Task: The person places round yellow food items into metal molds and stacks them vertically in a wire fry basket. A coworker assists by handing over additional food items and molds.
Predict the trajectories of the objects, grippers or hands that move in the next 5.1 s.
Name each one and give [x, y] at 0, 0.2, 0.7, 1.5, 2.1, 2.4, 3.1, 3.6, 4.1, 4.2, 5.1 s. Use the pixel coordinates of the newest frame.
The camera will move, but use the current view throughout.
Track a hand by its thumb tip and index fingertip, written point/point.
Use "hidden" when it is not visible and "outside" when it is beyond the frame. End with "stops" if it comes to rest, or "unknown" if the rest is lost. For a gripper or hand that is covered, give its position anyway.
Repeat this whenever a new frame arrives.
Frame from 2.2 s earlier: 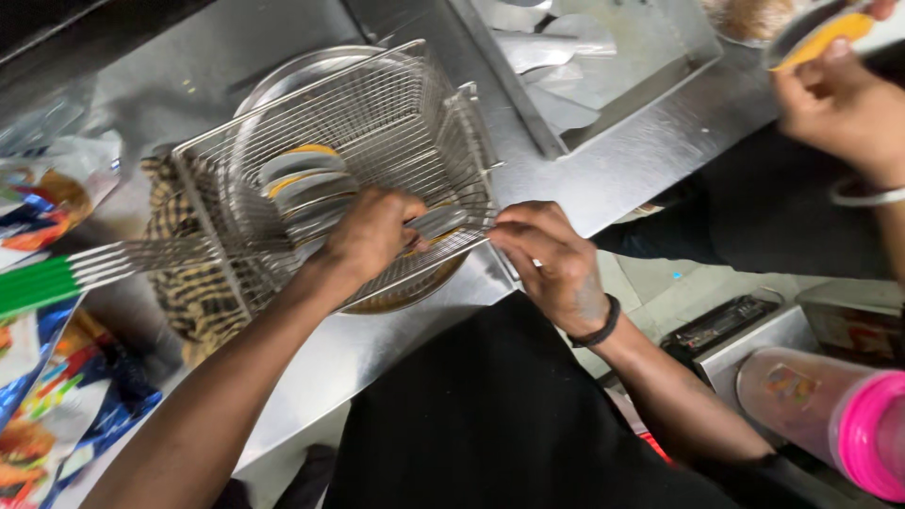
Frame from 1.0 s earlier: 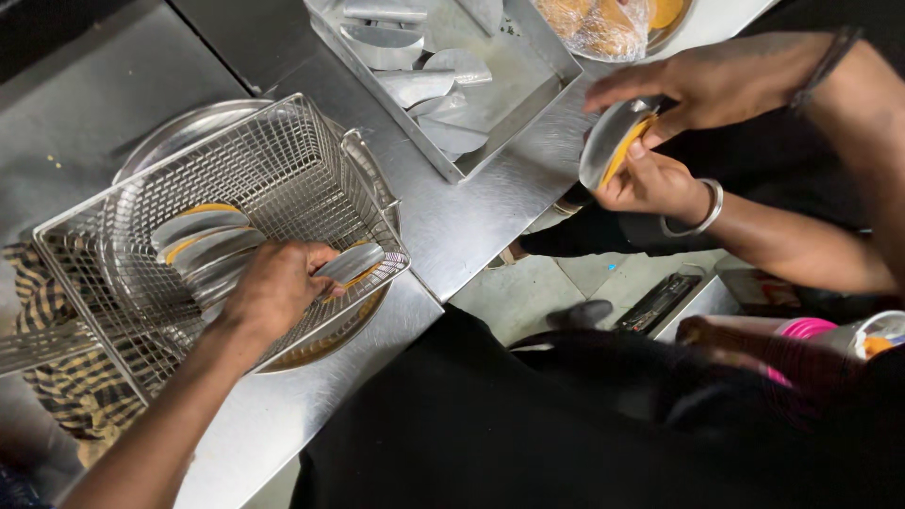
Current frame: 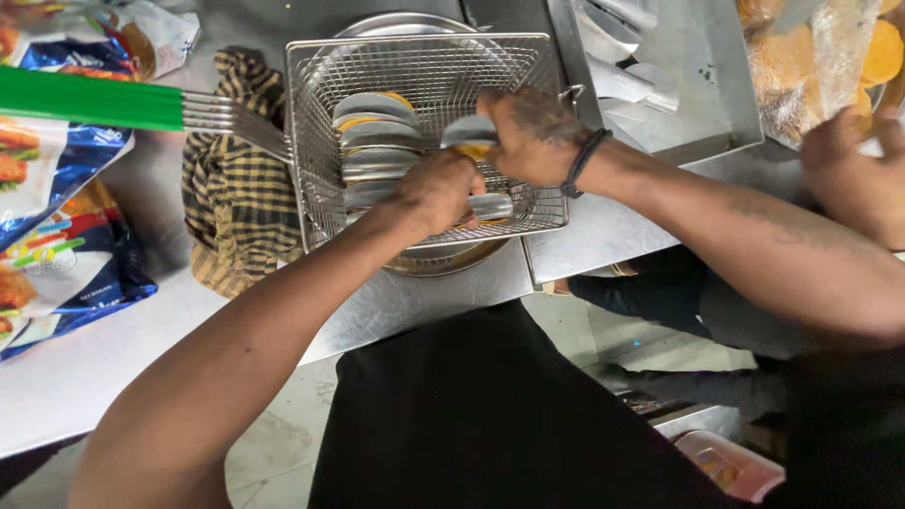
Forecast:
metal mold with yellow tortilla: [470, 134] [471, 157] [476, 169] [485, 173] [483, 180] [485, 179] [483, 183] hidden hidden hidden [494, 183]
left hand: [470, 227]/[478, 197] [468, 208]/[471, 192] [466, 191]/[465, 193] [468, 207]/[467, 195] [468, 216]/[460, 183] [464, 223]/[460, 163] [468, 225]/[469, 167] [471, 216]/[473, 173] [490, 221]/[471, 188] [491, 218]/[479, 183] [484, 230]/[487, 165]
right hand: [490, 156]/[491, 127] [485, 176]/[479, 153] [484, 173]/[473, 158] [487, 186]/[491, 169] [491, 187]/[492, 167] [490, 187]/[484, 165] [493, 200]/[498, 171] [489, 196]/[479, 178] [486, 181]/[480, 155] [495, 192]/[488, 165] [548, 279]/[591, 208]

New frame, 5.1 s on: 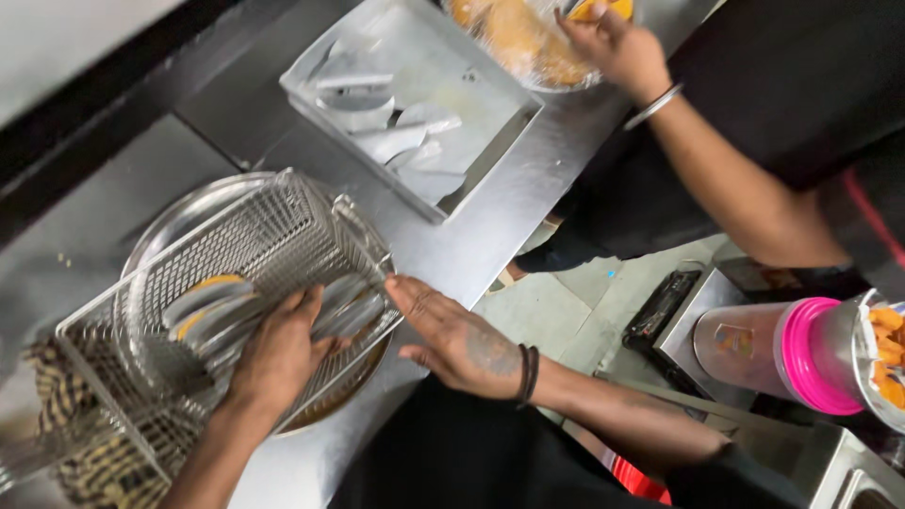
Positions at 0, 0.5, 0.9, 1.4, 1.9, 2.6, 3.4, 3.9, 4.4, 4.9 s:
metal mold with yellow tortilla: [597, 10] [597, 10] [597, 10] [597, 10] [597, 10] [537, 144] [301, 262] [313, 270] [316, 273] [311, 278]
left hand: [347, 342]/[314, 286] [345, 346]/[312, 280] [336, 342]/[303, 284] [326, 334]/[297, 278] [337, 336]/[304, 275] [331, 347]/[297, 286] [339, 338]/[313, 295] [335, 328]/[310, 287] [334, 333]/[315, 308] [332, 337]/[299, 295]
right hand: [410, 357]/[393, 284] [417, 337]/[406, 266] [436, 311]/[429, 246] [530, 203]/[523, 153] [579, 155]/[576, 125] [575, 128]/[536, 112] [292, 275]/[276, 268] [309, 276]/[292, 276] [324, 273]/[295, 274] [317, 281]/[310, 279]

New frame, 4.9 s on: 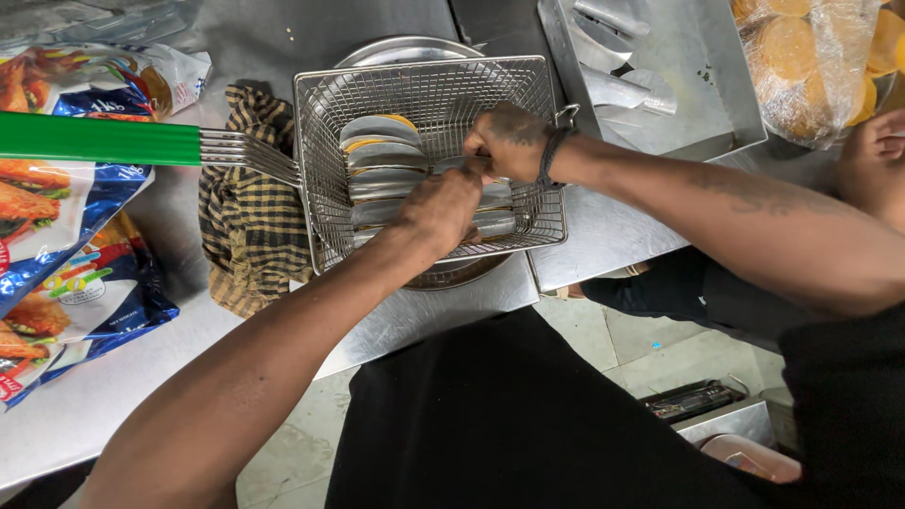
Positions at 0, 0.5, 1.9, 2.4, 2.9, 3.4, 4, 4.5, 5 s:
metal mold with yellow tortilla: [461, 168] [478, 173] [478, 188] [487, 182] stops
left hand: [467, 228]/[463, 174] [470, 244]/[450, 158] [474, 172]/[470, 176] [472, 184]/[457, 180] [477, 192]/[476, 169] [487, 189]/[483, 170] [486, 190]/[487, 168] [491, 189]/[486, 168] [494, 184]/[490, 161]
right hand: [481, 173]/[477, 167] [483, 186]/[470, 155] [487, 180]/[484, 144] [494, 176]/[493, 134] [671, 216]/[684, 185] [643, 247]/[653, 223] [652, 233]/[660, 211] [609, 245]/[612, 221] [593, 256]/[595, 235]

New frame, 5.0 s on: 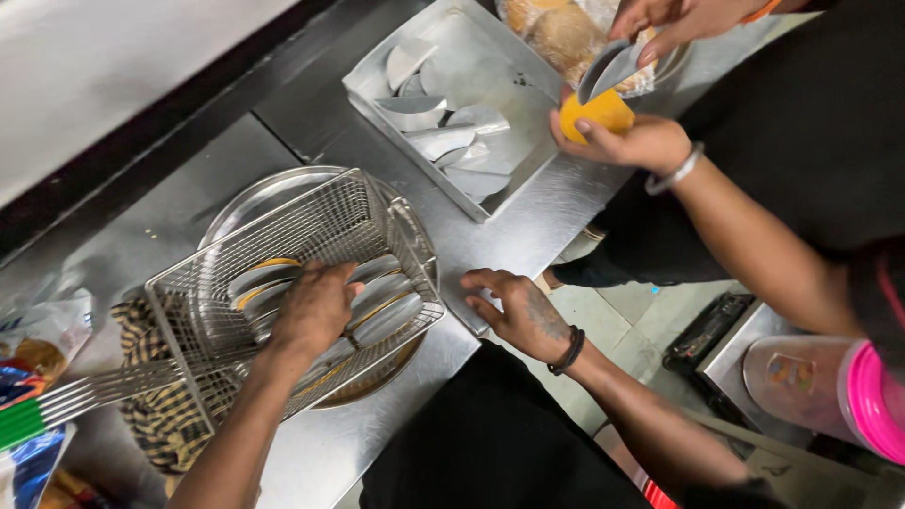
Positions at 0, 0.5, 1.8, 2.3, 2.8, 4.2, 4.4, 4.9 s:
metal mold with yellow tortilla: [608, 73] [608, 73] [608, 73] [598, 138] [405, 144] [338, 257] stops
left hand: [358, 284]/[350, 262] [353, 285]/[344, 262] [349, 281]/[341, 261] [343, 287]/[336, 267] [348, 293]/[340, 282] [340, 296]/[308, 275] [343, 299]/[296, 262] [348, 301]/[321, 277]
right hand: [468, 302]/[463, 281] [474, 308]/[468, 286] [640, 120]/[604, 90] [621, 77]/[581, 90] [459, 172]/[448, 136] [345, 258]/[333, 248] [354, 262]/[345, 250] [352, 276]/[334, 255]

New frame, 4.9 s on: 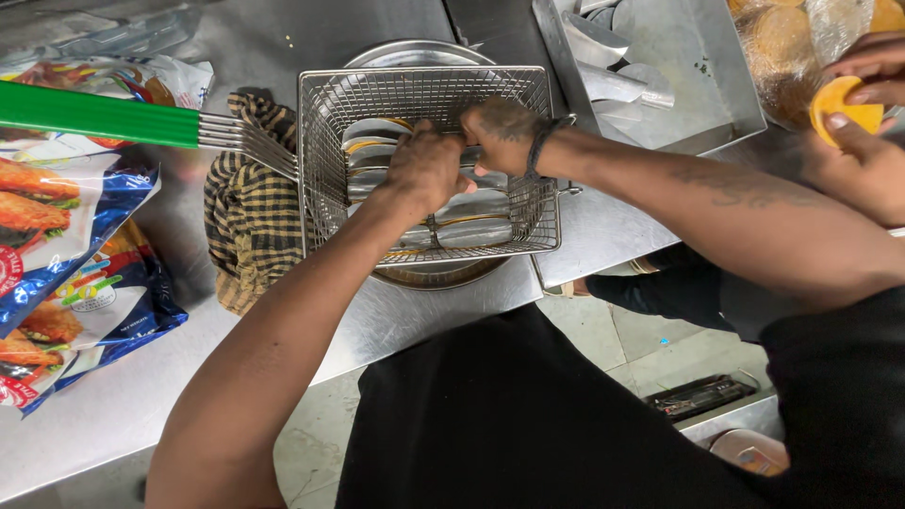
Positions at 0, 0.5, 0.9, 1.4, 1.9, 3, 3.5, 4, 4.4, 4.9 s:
metal mold with yellow tortilla: hidden hidden outside outside outside outside [869, 111] [678, 73] [447, 123] [441, 126]
left hand: [473, 192]/[455, 158] [475, 198]/[452, 163] [476, 194]/[463, 152] [477, 188]/[478, 141] [482, 193]/[478, 140] [482, 193]/[473, 137] [476, 191]/[465, 147] [471, 194]/[455, 161] [468, 192]/[449, 164] [465, 189]/[448, 161]
right hand: [481, 172]/[476, 144] [479, 170]/[473, 127] [494, 213]/[503, 139] [505, 253]/[521, 182] [503, 251]/[518, 180] outside [893, 108]/[879, 91] [710, 78]/[708, 42] [473, 135]/[472, 108] [478, 135]/[474, 113]

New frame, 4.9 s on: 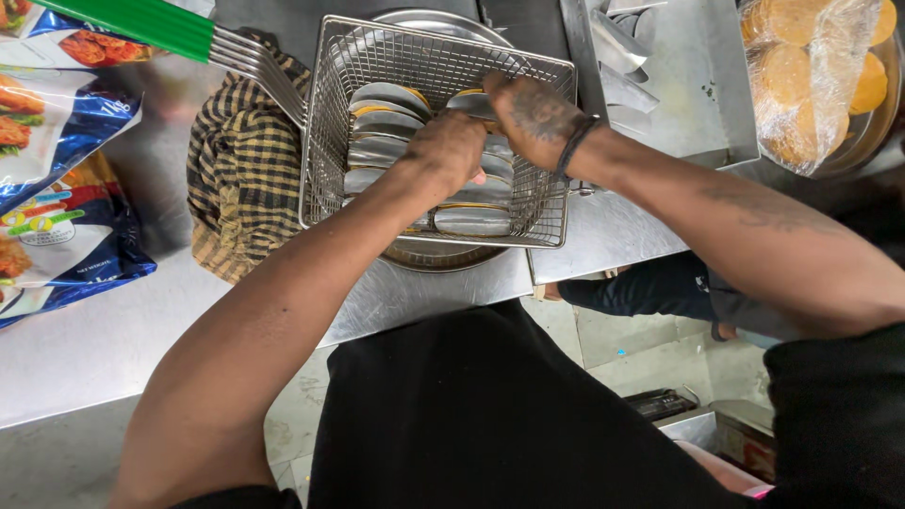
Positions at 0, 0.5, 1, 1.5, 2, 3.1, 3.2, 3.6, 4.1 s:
metal mold with yellow tortilla: [474, 106] [471, 103] [472, 108] [475, 112] [472, 111] [514, 129] stops
wire fry basket with green handle: [437, 136] [438, 132] [440, 132] [440, 135] [437, 137] [444, 158] stops
left hand: [481, 176]/[466, 146] [480, 175]/[466, 147] [479, 174]/[465, 147] [474, 170]/[473, 138] [484, 181]/[469, 131] [495, 116]/[521, 93] [502, 124]/[525, 101] [494, 126]/[528, 92] [503, 110]/[512, 96]
right hand: [504, 123]/[503, 101] [493, 123]/[497, 99] [494, 118]/[486, 109] [492, 121]/[491, 116] [515, 133]/[502, 116] [677, 173]/[675, 151] [667, 209]/[664, 187] [609, 243]/[604, 224] [589, 245]/[583, 232]

